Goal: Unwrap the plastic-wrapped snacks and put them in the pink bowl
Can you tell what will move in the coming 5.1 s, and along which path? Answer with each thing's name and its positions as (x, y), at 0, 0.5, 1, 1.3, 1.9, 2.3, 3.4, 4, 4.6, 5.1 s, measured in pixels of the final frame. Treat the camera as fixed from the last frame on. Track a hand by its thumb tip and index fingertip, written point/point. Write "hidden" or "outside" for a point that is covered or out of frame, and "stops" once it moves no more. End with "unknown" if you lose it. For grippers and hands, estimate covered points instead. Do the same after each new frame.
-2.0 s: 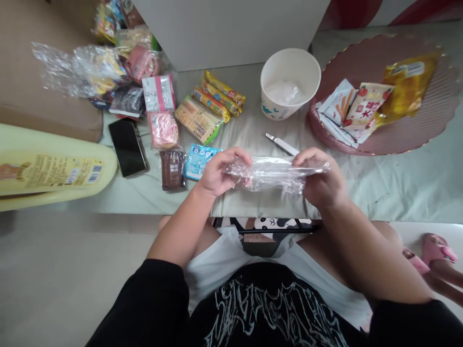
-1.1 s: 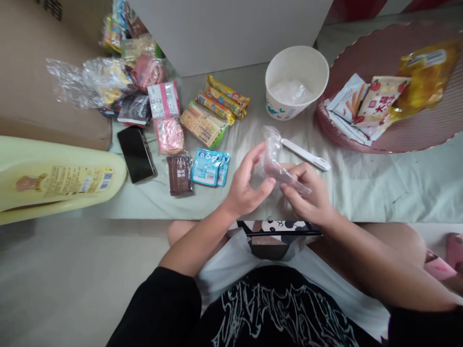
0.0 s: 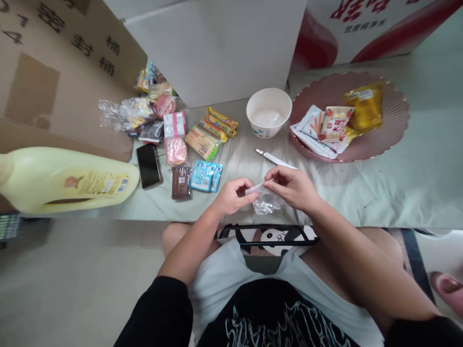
clear plastic wrap: (263, 198) (274, 109) (270, 113) stops
clear plastic wrap: (203, 143) (203, 143) (206, 143) (207, 143) (211, 143) (204, 153) (230, 158) (236, 159) (210, 151) (252, 171)
green-edged cracker packet: (203, 143) (203, 143) (203, 143) (203, 143) (211, 143) (204, 153) (231, 158) (237, 159) (212, 151) (252, 172)
white craft knife: (273, 159) (273, 159) (273, 159) (273, 159) (273, 159) (272, 157) (262, 160) (257, 166) (270, 162) (270, 160)
left hand: (262, 195)/(251, 195) (270, 112)/(269, 111) (271, 124)/(274, 120) (254, 107)/(252, 103) (216, 157)/(208, 128) (174, 151)/(214, 138) (225, 168)/(233, 146) (230, 171)/(236, 148) (199, 161)/(210, 144) (243, 179)/(236, 155)
right hand: (262, 182)/(266, 183) (280, 171)/(277, 170) (278, 168)/(274, 170) (278, 171)/(275, 173) (269, 174)/(268, 176) (276, 169)/(273, 170) (274, 168)/(263, 163) (267, 174)/(257, 167) (279, 169)/(274, 165) (279, 166)/(274, 163)

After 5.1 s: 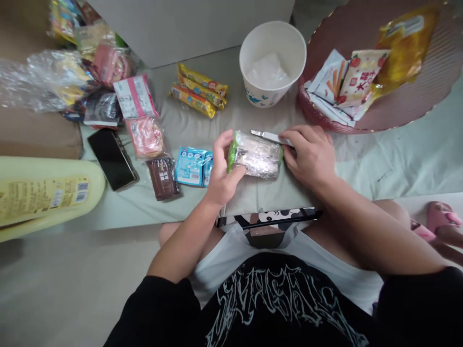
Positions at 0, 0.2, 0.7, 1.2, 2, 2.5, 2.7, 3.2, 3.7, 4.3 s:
clear plastic wrap: (257, 156) (257, 161) (255, 163) (247, 167) (242, 158) (252, 165) (256, 170) (254, 171) (250, 170) (244, 179)
green-edged cracker packet: (255, 156) (257, 161) (254, 163) (248, 167) (242, 156) (251, 159) stops
left hand: (244, 166)/(231, 135) (257, 173)/(242, 147) (241, 152)/(243, 156) (206, 150)/(209, 146) (218, 154)/(221, 154) (223, 177)/(228, 181) (241, 193)/(240, 199) (223, 170)/(223, 166) (207, 168)/(205, 168) (210, 154)/(213, 158)
right hand: (285, 144)/(277, 140) (287, 143)/(277, 138) (270, 163)/(258, 157) (275, 164)/(268, 170) (271, 165)/(266, 153) (291, 166)/(285, 171) (294, 177)/(287, 184) (290, 169)/(284, 149) (282, 173)/(272, 173) (262, 205)/(246, 209)

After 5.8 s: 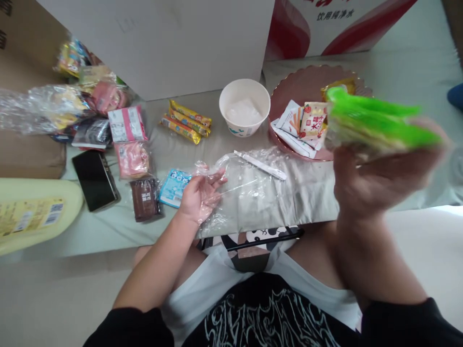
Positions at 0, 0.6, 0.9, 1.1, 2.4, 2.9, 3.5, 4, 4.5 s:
clear plastic wrap: (242, 190) (233, 189) (221, 190) (220, 190) (232, 208) (241, 201) (224, 208) (229, 230) (213, 252)
green-edged cracker packet: (380, 125) (312, 145) stops
left hand: (210, 172)/(208, 172) (201, 171)/(198, 172) (174, 162)/(175, 172) (166, 160)/(168, 171) (179, 181)/(170, 174) (186, 177)/(187, 181) (168, 160)/(169, 165) (172, 194)/(189, 191) (202, 216)/(217, 215)
right hand: (328, 155)/(344, 126) (276, 178)/(264, 173) (262, 204)/(264, 207) (267, 192)/(273, 201) (271, 213)/(271, 217) unknown

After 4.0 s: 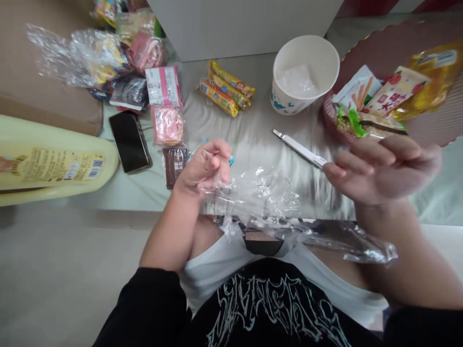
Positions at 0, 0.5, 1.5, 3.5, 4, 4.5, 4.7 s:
clear plastic wrap: (271, 207) (252, 227) (265, 182) (252, 149) (262, 127) (258, 159) (268, 171)
left hand: (219, 159)/(227, 161) (252, 187)/(258, 191) (244, 145)/(240, 145) (210, 138)/(206, 115) (203, 129)/(193, 116) unknown
right hand: (399, 156)/(370, 169) (254, 218)/(246, 175) (313, 151)/(312, 161) (303, 163)/(296, 146) (300, 162)/(296, 161) (303, 168)/(301, 176) (312, 179)/(309, 187)

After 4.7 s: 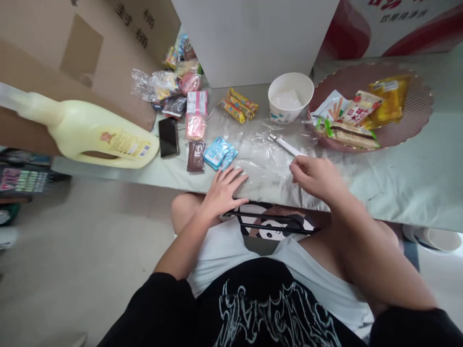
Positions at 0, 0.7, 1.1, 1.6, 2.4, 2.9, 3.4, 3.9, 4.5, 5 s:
clear plastic wrap: (262, 162) (254, 166) (251, 159) (250, 168) stops
left hand: (246, 200)/(248, 178) (214, 174)/(212, 180) (217, 170)/(219, 175) (218, 175)/(217, 171) (213, 165)/(215, 172) (211, 162)/(214, 169) (210, 160)/(212, 164) stops
right hand: (294, 168)/(293, 176) (293, 182)/(289, 182) (284, 161)/(284, 166) (289, 149)/(293, 158) (292, 157)/(287, 158) (286, 160)/(286, 158) (286, 162)/(285, 158) (290, 164)/(288, 156) (287, 169)/(287, 166) (283, 159)/(291, 169)

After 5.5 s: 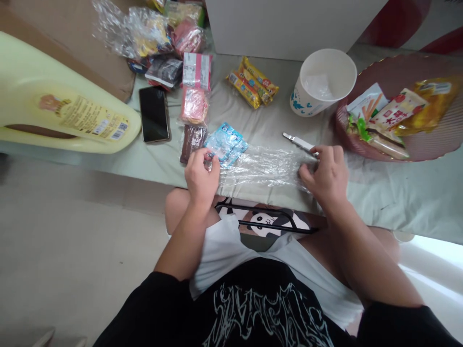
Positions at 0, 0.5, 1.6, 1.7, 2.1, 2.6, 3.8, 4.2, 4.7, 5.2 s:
clear plastic wrap: (262, 166) (264, 166) (268, 181) (263, 191) (297, 139) (295, 134) (284, 157) (280, 150) (293, 147) (284, 152)
left hand: (214, 159)/(213, 153) (221, 165)/(210, 150) (262, 169)/(271, 145) (252, 158)/(272, 136) (267, 144)/(283, 148) (271, 142)/(275, 158) (263, 125)/(268, 127) (258, 123)/(262, 122) (272, 130)/(266, 125) (276, 141)/(275, 137)
right hand: (305, 165)/(308, 154) (306, 171)/(301, 157) (273, 197)/(266, 174) (270, 189)/(271, 188) (291, 153)/(295, 159) (306, 146)/(307, 155) (318, 144)/(319, 138) (311, 144)/(309, 135) (311, 147)/(315, 147) (299, 154)/(296, 157)

